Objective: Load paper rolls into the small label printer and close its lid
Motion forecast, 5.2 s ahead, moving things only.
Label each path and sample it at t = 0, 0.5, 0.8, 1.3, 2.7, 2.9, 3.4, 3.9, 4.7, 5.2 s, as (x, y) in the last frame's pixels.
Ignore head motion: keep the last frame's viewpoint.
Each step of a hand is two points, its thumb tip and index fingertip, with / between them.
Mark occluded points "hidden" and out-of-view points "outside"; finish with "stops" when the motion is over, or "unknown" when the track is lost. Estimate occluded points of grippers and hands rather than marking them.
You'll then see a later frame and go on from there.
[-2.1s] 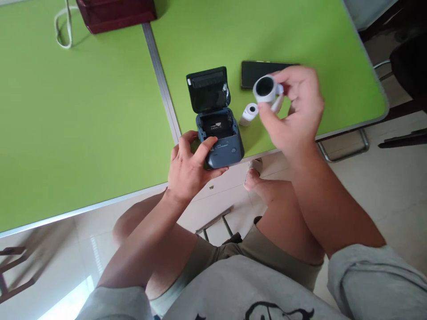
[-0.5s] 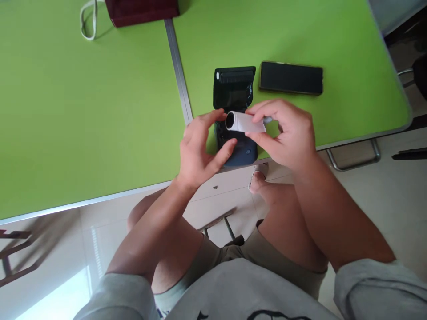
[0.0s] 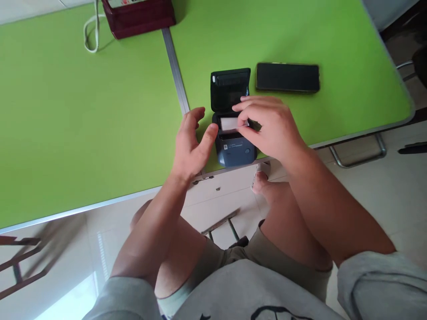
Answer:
white paper roll with wide black core: (233, 124) (237, 139) (237, 145) (237, 145) (237, 145) (237, 145) (234, 131) (269, 87) (296, 95) (299, 93)
right hand: (240, 123)/(239, 131) (246, 146)/(250, 158) (250, 142)/(256, 150) (240, 128)/(265, 139) (240, 136)/(262, 140) (245, 119)/(262, 122) (241, 125)/(232, 124) (272, 99)/(261, 76) (287, 107)/(295, 81) (260, 122)/(261, 90)

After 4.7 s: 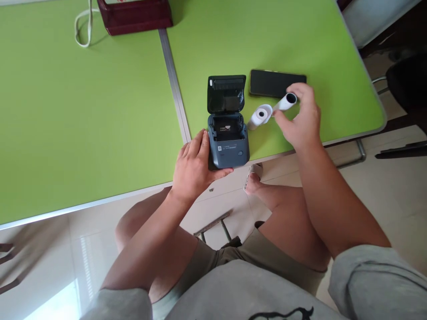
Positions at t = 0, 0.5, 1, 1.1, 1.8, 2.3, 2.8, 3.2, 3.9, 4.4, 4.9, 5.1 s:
white paper roll with narrow core: (260, 117) (260, 118) (262, 116) (265, 112) (226, 129) (229, 139) (233, 149) (232, 147) (232, 147) (232, 147) (232, 147) (230, 133)
left hand: (237, 172)/(210, 130) (235, 168)/(210, 130) (235, 169)/(210, 131) (236, 169)/(210, 131) (236, 171)/(209, 132) (233, 170)/(225, 144) (233, 169)/(226, 142) (231, 169)/(222, 135) (235, 168)/(211, 131) stops
right hand: (277, 113)/(285, 90) (253, 126)/(254, 97) (253, 125)/(260, 99) (254, 123)/(261, 97) (232, 127)/(227, 131) (243, 120)/(242, 107) (239, 124)/(239, 111) (234, 133)/(227, 111) (241, 122)/(237, 114) (233, 135)/(237, 111) (241, 108)/(240, 101) (228, 126)/(227, 119)

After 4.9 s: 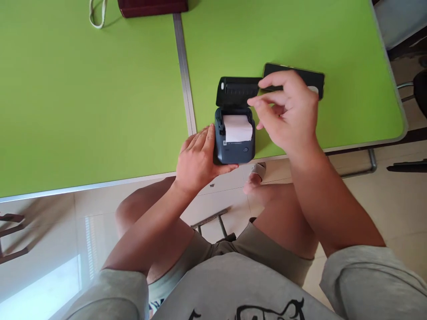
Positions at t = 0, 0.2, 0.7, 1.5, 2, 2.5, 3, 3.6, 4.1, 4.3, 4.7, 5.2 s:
white paper roll with wide black core: (311, 92) (311, 92) (311, 92) (311, 92) (311, 92) (297, 105) (308, 99) (236, 119) (233, 130) (236, 132) (238, 143) (237, 142)
white paper roll with narrow core: (237, 125) (237, 128) (244, 120) (269, 110) stops
left hand: (241, 165)/(216, 125) (241, 165)/(217, 125) (240, 167)/(216, 125) (241, 167)/(215, 123) (241, 167)/(216, 123) (240, 168)/(216, 122) (240, 167)/(216, 123) (239, 166)/(216, 125) (238, 166)/(231, 135) (237, 167)/(232, 141) (236, 167)/(234, 144) (232, 163)/(225, 127)
right hand: (251, 102)/(250, 95) (236, 120)/(235, 113) (249, 129)/(242, 107) (258, 119)/(269, 93) (297, 107)/(313, 80) (281, 112)/(304, 82) (288, 108)/(308, 91) (239, 124)/(236, 122) (240, 131)/(241, 133) (244, 105)/(248, 67) (265, 110)/(270, 106) (240, 125)/(263, 132)

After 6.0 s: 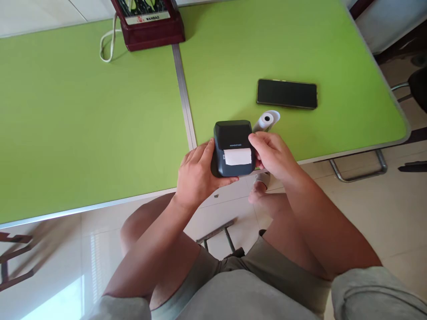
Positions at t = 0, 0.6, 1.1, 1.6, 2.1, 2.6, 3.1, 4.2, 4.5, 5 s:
white paper roll with wide black core: (238, 156) (238, 156) (238, 156) (235, 141) (310, 97) (300, 111) stops
white paper roll with narrow core: (266, 122) (266, 122) (266, 122) (266, 122) (266, 122) (266, 122) (265, 120) (226, 133) (231, 143) (236, 156)
left hand: (240, 175)/(217, 139) (239, 178)/(215, 140) (243, 178)/(215, 138) (239, 179)/(217, 137) (237, 178)/(216, 136) (236, 177)/(213, 135) (237, 179)/(214, 136) (237, 178)/(212, 135) (233, 176)/(230, 149) (232, 176)/(230, 154)
right hand: (242, 134)/(258, 152) (237, 151)/(262, 148) (249, 119)/(260, 119) (232, 142)/(233, 134) (317, 98)/(315, 95) (285, 119)/(295, 110) (262, 130)/(262, 103) (240, 136)/(241, 142) (244, 147)/(245, 151) (259, 118)/(256, 105)

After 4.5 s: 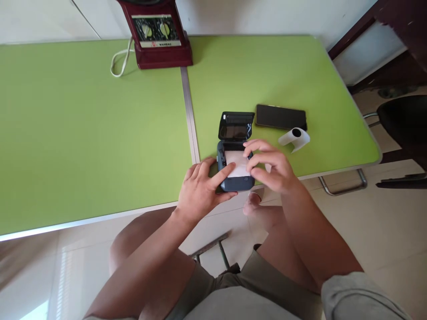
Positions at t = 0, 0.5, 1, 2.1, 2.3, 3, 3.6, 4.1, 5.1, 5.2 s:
white paper roll with wide black core: (293, 138) (293, 138) (293, 138) (293, 138) (293, 138) (293, 138) (293, 138) (293, 138) (267, 143) (246, 149)
white paper roll with narrow core: (237, 162) (241, 173) (244, 169) (244, 169) (244, 169) (235, 156) (287, 137) (264, 136) (263, 132) (263, 132)
left hand: (234, 190)/(231, 163) (233, 189)/(231, 168) (233, 187)/(224, 156) (241, 192)/(216, 152) stops
right hand: (246, 164)/(248, 168) (261, 139)/(257, 126) (240, 156)/(234, 136) (244, 150)/(248, 133) (254, 133)/(252, 131) (239, 151)/(234, 152) (290, 135)/(278, 128) (251, 141)/(256, 133) (263, 147)/(263, 133) (250, 150)/(239, 139)

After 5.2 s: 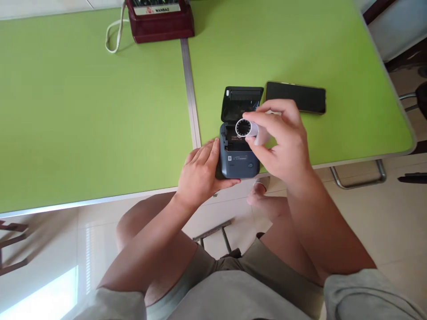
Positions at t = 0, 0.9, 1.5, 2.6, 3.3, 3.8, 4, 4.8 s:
white paper roll with wide black core: (251, 131) (240, 145) (241, 158) (241, 156) (241, 156) (240, 143) (241, 138) (300, 113)
left hand: (241, 177)/(221, 138) (238, 179)/(231, 145) (237, 179)/(232, 153) (241, 176)/(223, 139) (241, 177)/(221, 139) (240, 177)/(223, 140) (240, 177)/(220, 137) (241, 178)/(215, 131)
right hand: (256, 132)/(244, 119) (247, 155)/(248, 162) (273, 120)/(282, 131) (258, 130)/(269, 152) (248, 125)/(255, 130) (239, 143)/(238, 138) (241, 144)/(238, 133) (288, 123)/(303, 106)

